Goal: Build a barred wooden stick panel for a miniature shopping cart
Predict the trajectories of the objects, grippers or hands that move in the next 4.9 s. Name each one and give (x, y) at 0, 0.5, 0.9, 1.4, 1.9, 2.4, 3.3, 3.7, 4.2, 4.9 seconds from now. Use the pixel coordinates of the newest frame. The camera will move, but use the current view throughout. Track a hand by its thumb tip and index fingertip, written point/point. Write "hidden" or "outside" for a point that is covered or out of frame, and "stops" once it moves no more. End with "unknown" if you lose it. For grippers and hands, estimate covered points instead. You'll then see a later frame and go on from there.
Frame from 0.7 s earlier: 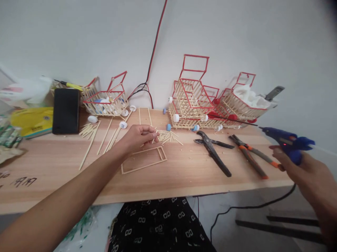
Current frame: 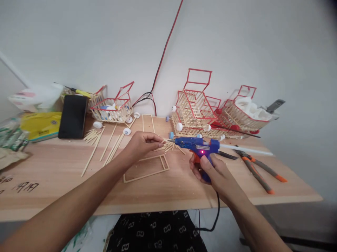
blue hot glue gun: (201, 147) (198, 146) (198, 146) (198, 147) (198, 147) (193, 152) (191, 151) (191, 152) (190, 151) (202, 152)
short wooden stick: (163, 141) (162, 142) (162, 143) (162, 143) (162, 140) (157, 135) stops
left hand: (165, 146)/(164, 144) (164, 147)/(164, 144) (165, 146)/(164, 145) (164, 146)/(165, 144) (164, 143)/(163, 142) (156, 133)/(157, 133) (155, 133)/(157, 133) (156, 134)/(157, 134) (156, 134)/(157, 135) (159, 134)/(158, 138)
right hand: (200, 157)/(193, 165) (197, 156)/(194, 167) (197, 156)/(196, 169) (197, 158)/(195, 169) (197, 159)/(195, 169) (190, 162)/(188, 173) (188, 161)/(185, 169) (187, 162)/(185, 170) (187, 161)/(186, 170) (197, 162)/(199, 156)

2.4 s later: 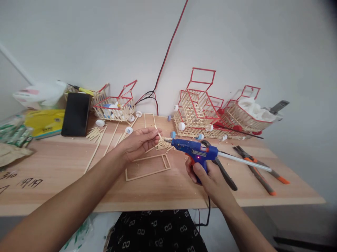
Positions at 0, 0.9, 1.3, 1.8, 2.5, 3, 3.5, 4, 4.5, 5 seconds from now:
blue hot glue gun: (197, 151) (195, 151) (195, 151) (195, 150) (206, 151) (263, 160) (260, 164) stops
short wooden stick: (159, 134) (159, 134) (159, 135) (159, 135) (159, 134) (162, 135) (164, 139) (167, 140) (167, 142) (171, 141)
left hand: (159, 133)/(160, 132) (158, 132)/(160, 132) (158, 133)/(159, 133) (158, 133)/(159, 134) (162, 134)/(160, 137) (165, 138)/(160, 141) (169, 142)/(162, 145) (170, 143)/(167, 144) (172, 147)/(167, 145) (171, 147)/(171, 142)
right hand: (192, 162)/(191, 172) (191, 161)/(187, 168) (189, 162)/(188, 169) (190, 160)/(188, 169) (200, 161)/(202, 155) (258, 167)/(261, 164) (267, 166)/(272, 166) (170, 143)/(166, 144) (168, 147)/(167, 148) (171, 144)/(169, 147)

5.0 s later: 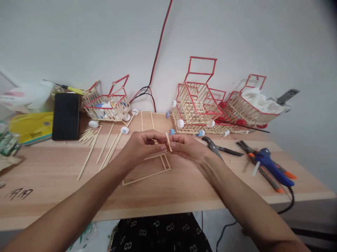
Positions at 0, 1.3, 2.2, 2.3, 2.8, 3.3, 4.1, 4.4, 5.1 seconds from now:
rectangular wooden stick frame: (147, 169) (148, 154) (145, 155) (145, 155) (147, 156) (147, 157) (148, 156) (149, 154) (146, 150)
short wooden stick: (168, 141) (168, 140) (159, 146) (158, 146) (157, 146) (157, 146) (157, 145) stops
left hand: (168, 148)/(169, 142) (152, 143)/(154, 147) (149, 143)/(151, 147) (149, 143)/(151, 147) (150, 145)/(152, 148) (149, 144)/(150, 148) (150, 144)/(148, 150) (150, 143)/(149, 149) (150, 140)/(152, 144)
right hand: (169, 145)/(167, 147) (168, 140)/(169, 142) (161, 146)/(160, 148) (161, 147)/(160, 149) (161, 147)/(161, 150) (161, 147)/(161, 150) (161, 147)/(162, 150) (160, 145)/(162, 148) (169, 135)/(168, 135)

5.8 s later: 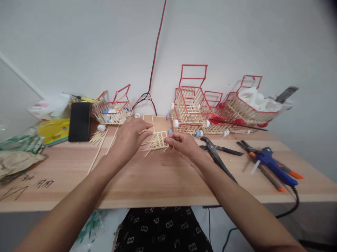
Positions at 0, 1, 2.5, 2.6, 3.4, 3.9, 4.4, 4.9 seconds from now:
left hand: (151, 131)/(154, 129) (162, 142)/(158, 148) (162, 146)/(159, 149) (162, 146)/(158, 149) (161, 146)/(158, 149) (160, 145)/(159, 149) (149, 135)/(148, 143) (140, 131)/(137, 129)
right hand: (165, 139)/(167, 144) (166, 140)/(167, 144) (163, 144)/(169, 150) (164, 144)/(169, 150) (163, 144)/(168, 150) (163, 144)/(168, 150) (166, 143)/(172, 149) (167, 141)/(173, 146)

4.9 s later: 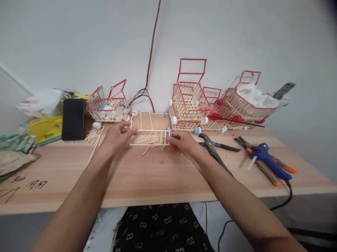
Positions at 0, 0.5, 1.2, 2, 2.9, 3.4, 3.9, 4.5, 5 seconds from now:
rectangular wooden stick frame: (150, 138) (149, 137) (146, 126) (149, 128) (154, 132) (160, 141) (157, 143) (147, 131) (148, 132)
short wooden stick: (161, 138) (162, 138) (160, 130) (162, 132) (167, 139) (172, 145) (170, 144) (160, 128) (160, 129)
left hand: (137, 128)/(134, 127) (140, 126)/(136, 136) (160, 138)/(155, 137) (161, 139)/(156, 141) (165, 146)/(161, 146) (138, 124)/(137, 121) (150, 138)/(149, 142) (136, 124)/(137, 129) (136, 125)/(138, 129)
right hand: (165, 139)/(171, 144) (164, 139)/(171, 144) (169, 129)/(168, 137) (164, 133)/(166, 137) (170, 128)/(167, 132) (171, 134)/(173, 140) (174, 132)/(175, 139) (179, 131)/(183, 140) (181, 143)/(182, 145)

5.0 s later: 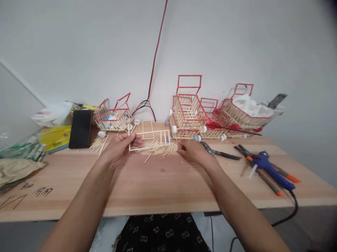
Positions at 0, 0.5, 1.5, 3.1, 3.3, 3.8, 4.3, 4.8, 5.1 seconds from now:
blue hot glue gun: (264, 163) (264, 163) (264, 163) (284, 144) (237, 142) (200, 145) stops
rectangular wooden stick frame: (150, 141) (150, 151) (153, 156) stops
short wooden stick: (161, 138) (161, 149) (163, 153) stops
short wooden stick: (176, 146) (178, 147) (171, 140) (166, 143) stops
left hand: (138, 134)/(141, 138) (141, 144)/(144, 149) (174, 147)/(170, 142) (168, 146)/(167, 146) (167, 146)/(168, 144) (168, 146)/(166, 144) stops
right hand: (181, 151)/(182, 153) (184, 150)/(184, 154) (173, 135)/(174, 144) (274, 152)/(266, 153) (229, 154)/(222, 155) (198, 155)/(194, 159) (197, 156)/(195, 162) stops

